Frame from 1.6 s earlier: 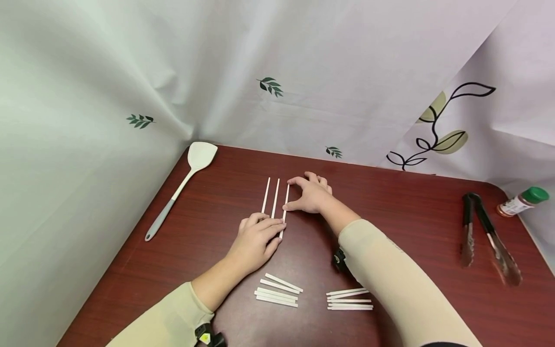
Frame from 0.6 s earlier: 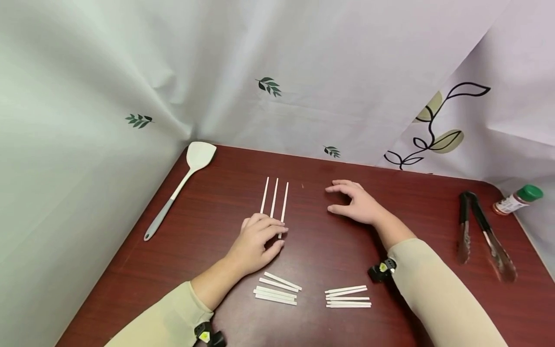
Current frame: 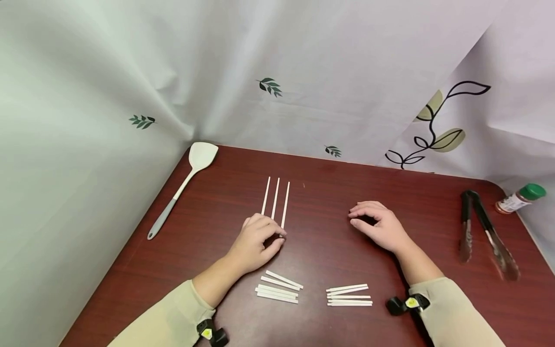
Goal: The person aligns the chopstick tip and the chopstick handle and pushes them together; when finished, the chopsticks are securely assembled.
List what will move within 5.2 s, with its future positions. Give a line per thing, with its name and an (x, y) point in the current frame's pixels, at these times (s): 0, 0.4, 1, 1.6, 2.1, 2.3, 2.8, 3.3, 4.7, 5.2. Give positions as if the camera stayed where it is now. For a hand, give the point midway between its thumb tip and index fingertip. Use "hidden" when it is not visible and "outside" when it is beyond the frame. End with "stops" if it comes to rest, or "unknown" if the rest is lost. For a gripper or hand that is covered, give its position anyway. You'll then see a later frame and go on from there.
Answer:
white chopstick handle: (284, 280) (284, 280) (284, 280) (287, 284) (286, 283) (285, 282) (287, 271) (296, 276) (299, 282) (305, 285)
white chopstick tip: (347, 287) (347, 287) (347, 287) (346, 289) (345, 288) (346, 288) (347, 279) (341, 283) (332, 292) (333, 288)
left hand: (280, 241) (285, 252) (290, 289) (288, 294) (288, 295) (289, 292) (291, 280) (300, 283) (306, 292) (308, 293)
right hand: (349, 221) (351, 242) (340, 282) (335, 296) (335, 296) (337, 296) (336, 286) (332, 283) (325, 294) (328, 291)

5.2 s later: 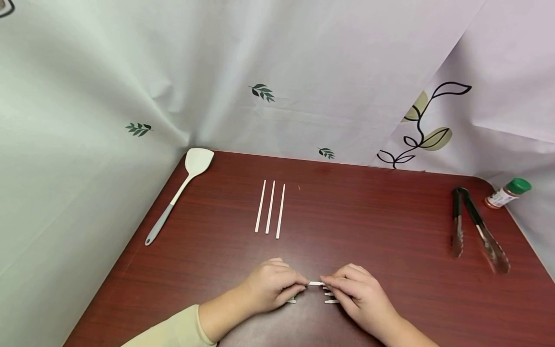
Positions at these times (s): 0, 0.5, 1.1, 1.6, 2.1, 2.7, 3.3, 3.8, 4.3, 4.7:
white chopstick handle: (302, 283) (305, 286) (309, 284) (312, 284) (313, 285) (304, 264) (300, 248) (299, 244) (299, 244) (295, 233)
white chopstick tip: (328, 284) (328, 286) (334, 278) (342, 263) (326, 242) (309, 230) (303, 217) (300, 214) (298, 212) (297, 203)
left hand: (304, 292) (307, 295) (308, 292) (312, 295) (315, 300) (302, 271) (295, 255) (294, 251) (293, 247) (293, 243)
right hand: (323, 287) (322, 290) (326, 283) (335, 264) (324, 238) (305, 224) (299, 216) (296, 213) (293, 212) (291, 202)

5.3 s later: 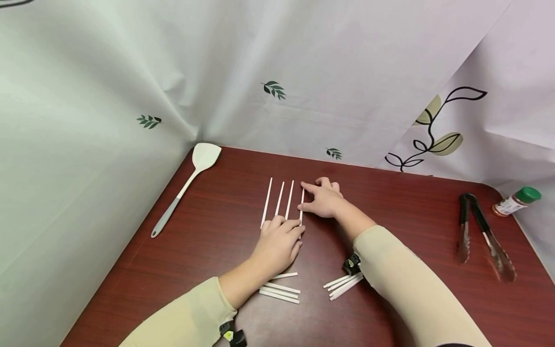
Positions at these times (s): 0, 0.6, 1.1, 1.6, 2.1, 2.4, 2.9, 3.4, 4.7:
white chopstick handle: (283, 276) (283, 276) (283, 276) (283, 276) (281, 274) (282, 270) (286, 263) (292, 266) (304, 275)
white chopstick tip: (340, 280) (340, 280) (340, 280) (340, 280) (339, 280) (340, 282) (344, 270) (336, 269) (331, 282)
left hand: (300, 236) (300, 235) (288, 245) (277, 272) (282, 277) (281, 275) (284, 268) (291, 270) (299, 279)
right hand: (297, 194) (304, 192) (337, 218) (345, 247) (339, 286) (338, 288) (339, 277) (330, 271) (319, 283)

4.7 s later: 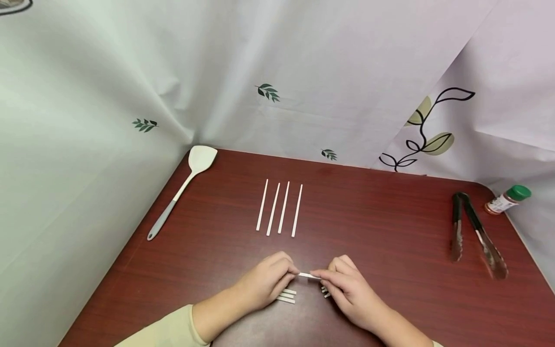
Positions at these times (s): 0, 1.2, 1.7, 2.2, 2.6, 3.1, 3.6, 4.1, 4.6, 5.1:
white chopstick handle: (297, 274) (282, 260) (272, 248) (267, 234) (268, 233) (275, 238) (297, 252) (311, 246) (312, 230) (310, 222)
white chopstick tip: (323, 280) (313, 265) (301, 252) (294, 239) (296, 237) (302, 240) (318, 238) (317, 219) (313, 202) (310, 195)
left hand: (294, 278) (281, 264) (268, 251) (262, 238) (262, 235) (268, 240) (294, 264) (309, 260) (313, 244) (311, 231)
right hand: (314, 282) (302, 268) (295, 256) (291, 241) (294, 237) (298, 240) (318, 238) (316, 219) (309, 208) (306, 199)

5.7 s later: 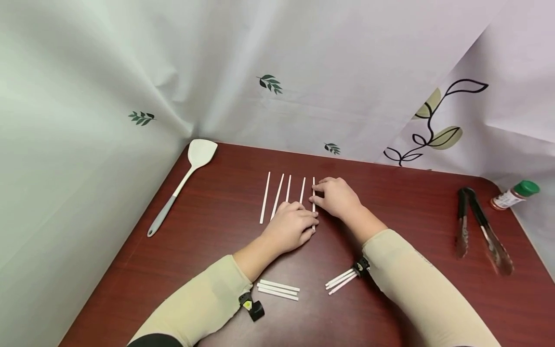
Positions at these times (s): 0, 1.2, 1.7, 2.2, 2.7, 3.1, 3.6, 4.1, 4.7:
white chopstick handle: (280, 285) (280, 285) (280, 285) (282, 285) (283, 281) (283, 281) (288, 266) (295, 271) (299, 279)
white chopstick tip: (342, 277) (342, 277) (342, 277) (344, 281) (348, 284) (350, 288) (352, 267) (347, 274) (336, 290)
left hand: (314, 227) (279, 257) (284, 298) (284, 297) (285, 292) (284, 291) (291, 274) (297, 277) (304, 286)
right hand: (309, 193) (347, 240) (336, 283) (335, 290) (337, 294) (338, 292) (341, 271) (332, 271) (320, 290)

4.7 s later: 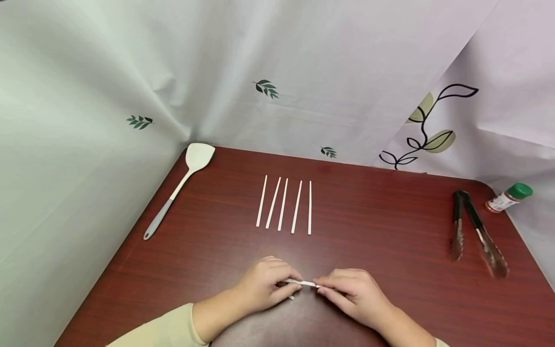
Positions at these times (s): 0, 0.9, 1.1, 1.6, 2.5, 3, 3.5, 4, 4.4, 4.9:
white chopstick handle: (295, 281) (300, 286) (302, 287) (302, 289) (312, 283) (321, 268) (320, 245) (322, 239) (321, 227) (321, 220)
white chopstick tip: (324, 287) (326, 288) (327, 289) (326, 291) (342, 256) (337, 233) (330, 220) (330, 211) (328, 202) (324, 196)
left hand: (299, 288) (302, 295) (302, 297) (302, 299) (310, 304) (322, 286) (319, 258) (321, 253) (320, 239) (319, 233)
right hand: (314, 292) (314, 296) (314, 297) (312, 297) (339, 253) (336, 226) (325, 219) (323, 216) (321, 208) (320, 204)

